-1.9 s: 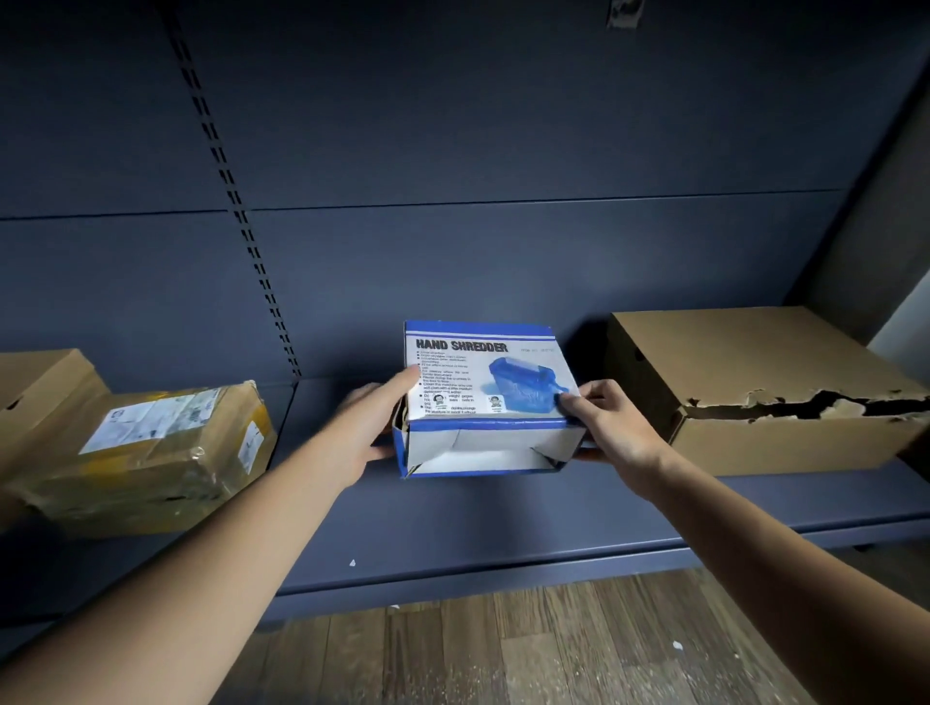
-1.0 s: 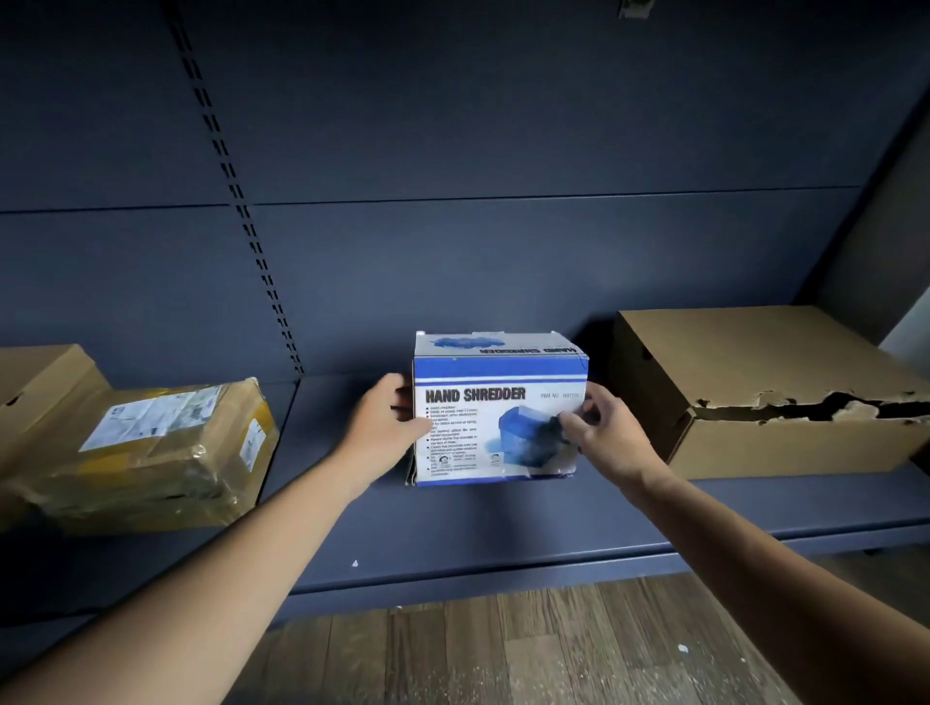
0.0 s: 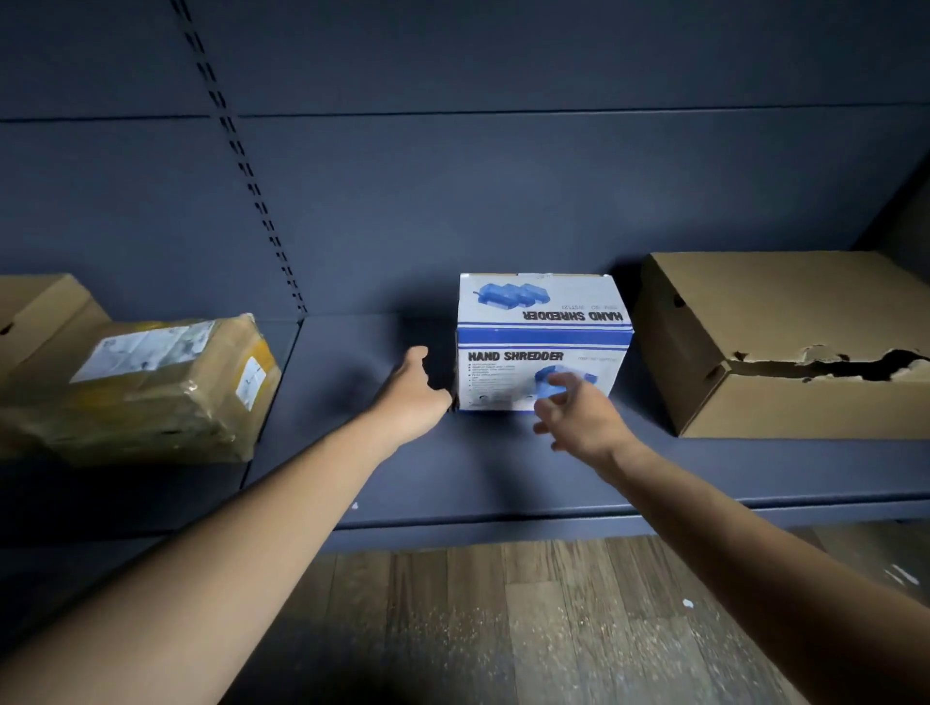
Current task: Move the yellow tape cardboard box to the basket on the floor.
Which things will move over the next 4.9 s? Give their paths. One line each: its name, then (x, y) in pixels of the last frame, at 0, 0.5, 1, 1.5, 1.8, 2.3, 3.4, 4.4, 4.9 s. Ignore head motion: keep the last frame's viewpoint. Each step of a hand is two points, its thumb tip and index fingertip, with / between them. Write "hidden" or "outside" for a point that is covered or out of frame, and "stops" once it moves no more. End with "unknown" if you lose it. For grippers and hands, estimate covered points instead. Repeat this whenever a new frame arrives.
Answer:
cardboard box with yellow tape: (153, 390) (153, 390) (150, 377) (152, 384) (157, 372) (200, 371) (206, 354) (212, 354) (204, 346)
left hand: (441, 394)/(423, 345) (116, 357)/(119, 321) (106, 368)/(93, 380) (90, 413)/(46, 400) (97, 385)/(59, 369) (111, 300)/(131, 322) (115, 353)/(187, 326) (156, 311)/(199, 335) (177, 340)/(174, 323)
right hand: (540, 402)/(535, 379) (277, 387)/(278, 370) (193, 360)/(242, 367) (186, 384)/(267, 338) (222, 370)/(246, 360) (291, 320)/(285, 324) (215, 346)/(277, 312) (223, 338)/(292, 317) (244, 328)/(273, 315)

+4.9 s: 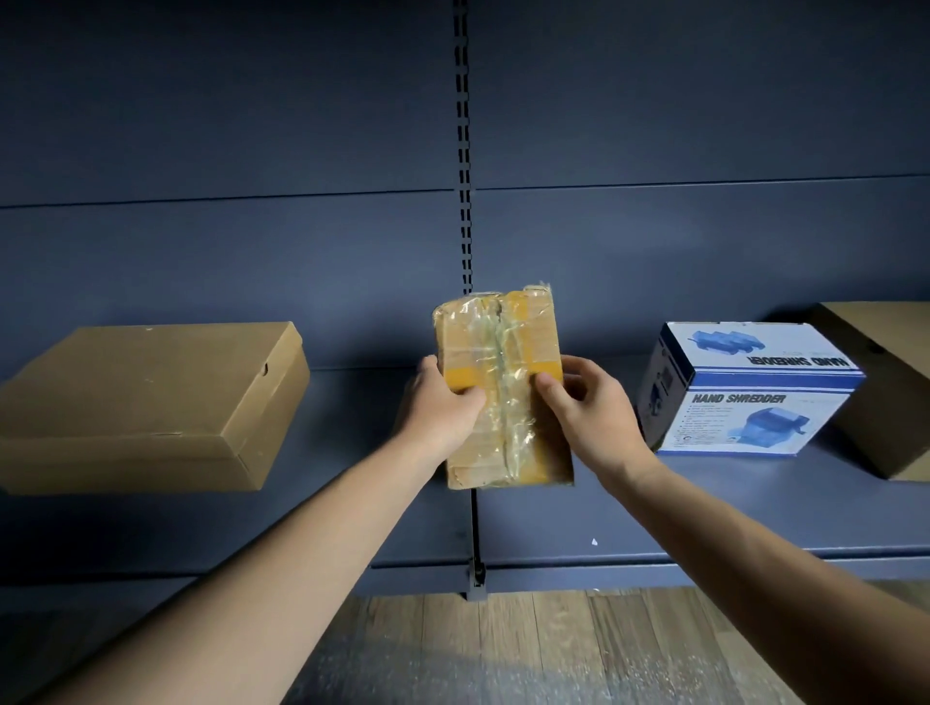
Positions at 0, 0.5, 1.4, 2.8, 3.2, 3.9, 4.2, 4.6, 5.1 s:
cardboard box with yellow tape: (503, 388) (473, 383) (500, 422) (727, 383) hidden hidden hidden hidden hidden
left hand: (477, 382)/(460, 367) (519, 357)/(431, 364) (432, 385)/(424, 374) (724, 411)/(568, 359) unknown
right hand: (537, 372)/(544, 360) (544, 400)/(502, 365) (572, 361)/(550, 355) (860, 414)/(864, 407) unknown

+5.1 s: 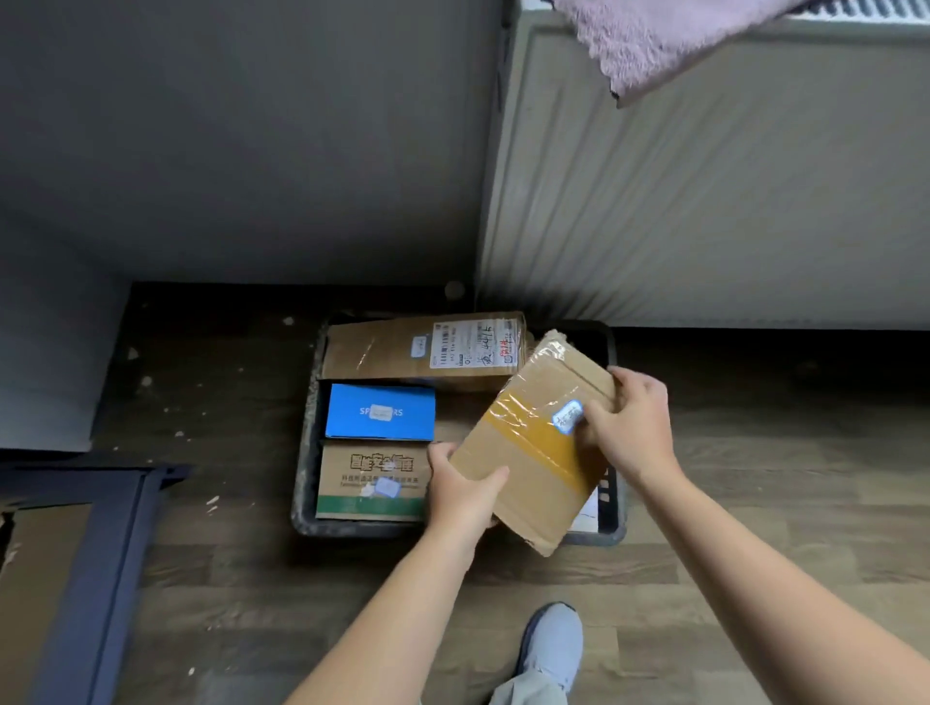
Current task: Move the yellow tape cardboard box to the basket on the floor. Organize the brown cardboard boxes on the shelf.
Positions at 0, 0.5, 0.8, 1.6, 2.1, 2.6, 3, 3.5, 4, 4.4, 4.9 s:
cardboard box with yellow tape: (535, 442) (593, 385) (585, 375) (591, 377) (591, 377) hidden hidden hidden hidden hidden hidden
left hand: (504, 468)/(462, 442) (559, 431)/(544, 431) (552, 419)/(538, 420) (91, 404)/(114, 365) unknown
right hand: (590, 405)/(605, 372) (609, 407)/(623, 367) (599, 396)/(616, 352) (230, 347)/(290, 225) unknown

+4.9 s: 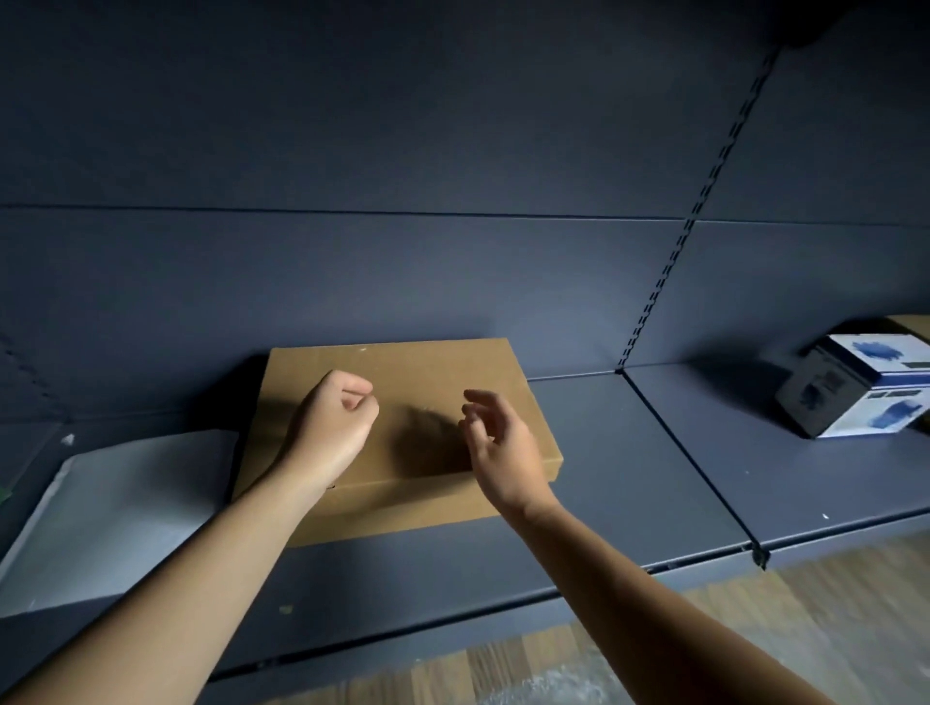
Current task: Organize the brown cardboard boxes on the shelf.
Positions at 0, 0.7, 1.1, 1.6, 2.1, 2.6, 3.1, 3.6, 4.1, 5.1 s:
plain brown lidded shoebox: (395, 433) (405, 437) (394, 423) (394, 423) (386, 429) (408, 424) (482, 409) (452, 390) (422, 384) (431, 402)
left hand: (367, 400)/(371, 388) (326, 521)/(278, 426) (306, 413)/(238, 396) (292, 399)/(230, 391) (477, 524)/(497, 377) (469, 511)/(498, 358) (450, 506)/(439, 336) (373, 471)/(357, 410) (340, 463)/(300, 361) (422, 541)/(404, 333)
right hand: (469, 415)/(461, 397) (474, 453)/(509, 425) (490, 420)/(536, 366) (500, 439)/(531, 369) (520, 429)/(536, 376) (602, 383)/(603, 355) (634, 377)/(649, 344) (537, 511)/(611, 313) (527, 511)/(539, 340) (561, 387)/(575, 346)

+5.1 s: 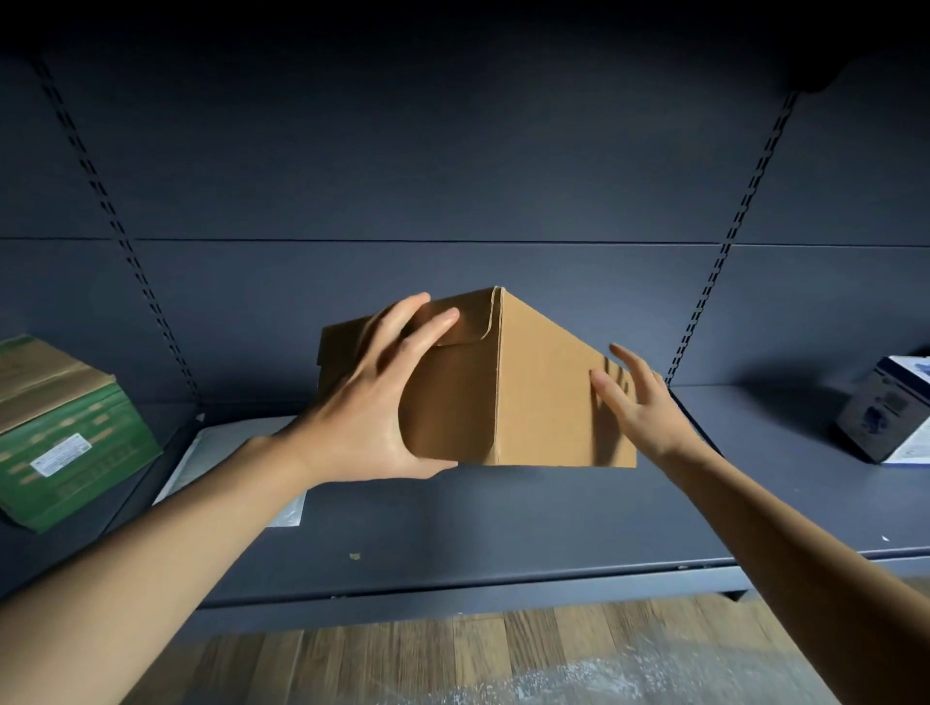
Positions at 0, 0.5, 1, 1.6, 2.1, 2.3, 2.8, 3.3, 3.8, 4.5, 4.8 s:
plain brown lidded shoebox: (477, 382) (480, 401) (454, 427) (441, 433) (413, 427) (403, 424) (403, 407) (446, 394) (479, 451) (488, 432) (480, 390)
left hand: (463, 463)/(455, 309) (416, 469)/(402, 327) (363, 401)/(337, 395) (364, 419)/(324, 379) (485, 505)/(491, 375) (492, 499)/(513, 375) (467, 484)/(469, 352) (483, 487)/(453, 340) (569, 520)/(581, 433) (347, 397)/(358, 410) (322, 353)/(347, 359)
right hand: (585, 374)/(602, 345) (594, 370)/(643, 365) (587, 382)/(595, 402) (570, 405)/(567, 427) (545, 396)/(550, 424) (542, 390)/(547, 414) (576, 380)/(577, 382) (580, 375)/(579, 377) (611, 407)/(587, 428) (625, 379)/(602, 380) (638, 351)/(591, 356)

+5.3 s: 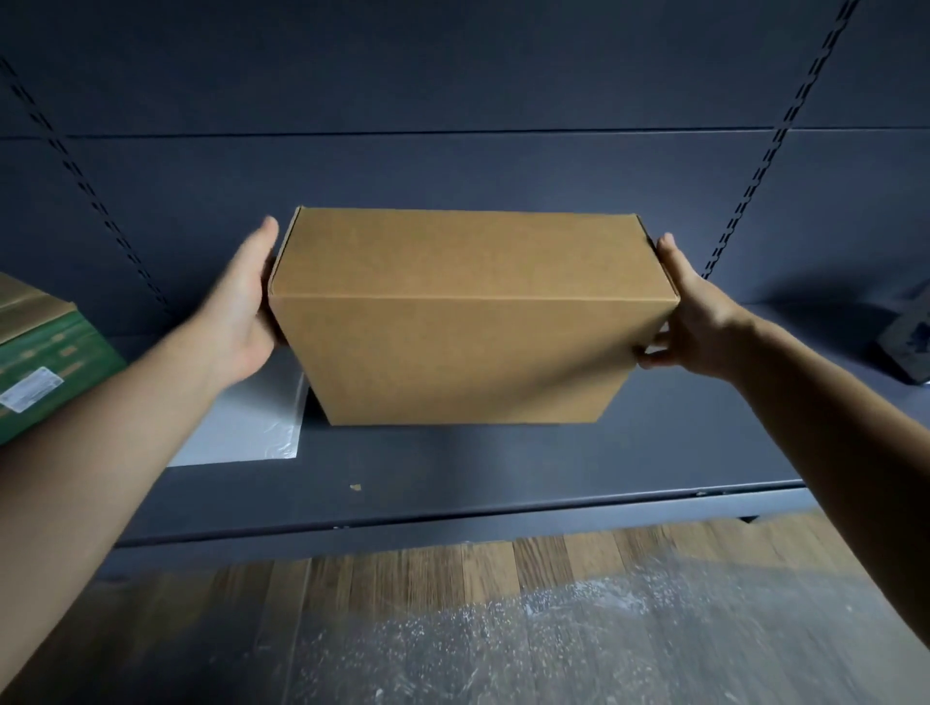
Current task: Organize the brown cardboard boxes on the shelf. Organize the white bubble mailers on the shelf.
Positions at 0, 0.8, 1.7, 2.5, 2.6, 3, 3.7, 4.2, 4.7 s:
plain brown lidded shoebox: (472, 315) (476, 361) (484, 357) stops
white bubble mailer: (244, 414) (244, 414) (244, 414) (201, 419) (221, 412) (183, 337) (151, 351) (199, 363) (195, 367)
left hand: (284, 218)/(334, 247) (338, 344)/(339, 323) (190, 367)/(203, 356) (171, 459)/(155, 463) (179, 456)/(188, 469) (198, 321)/(219, 336) (135, 399)/(135, 378) (161, 406)/(176, 378) (120, 378)/(124, 372)
right hand: (657, 240)/(612, 279) (621, 324)/(620, 337) (343, 346)/(334, 328) (258, 413)/(279, 427) (261, 408)/(286, 417) (238, 325)/(234, 341) (235, 351)/(248, 359) (284, 356)/(289, 366) (290, 357)/(313, 330)

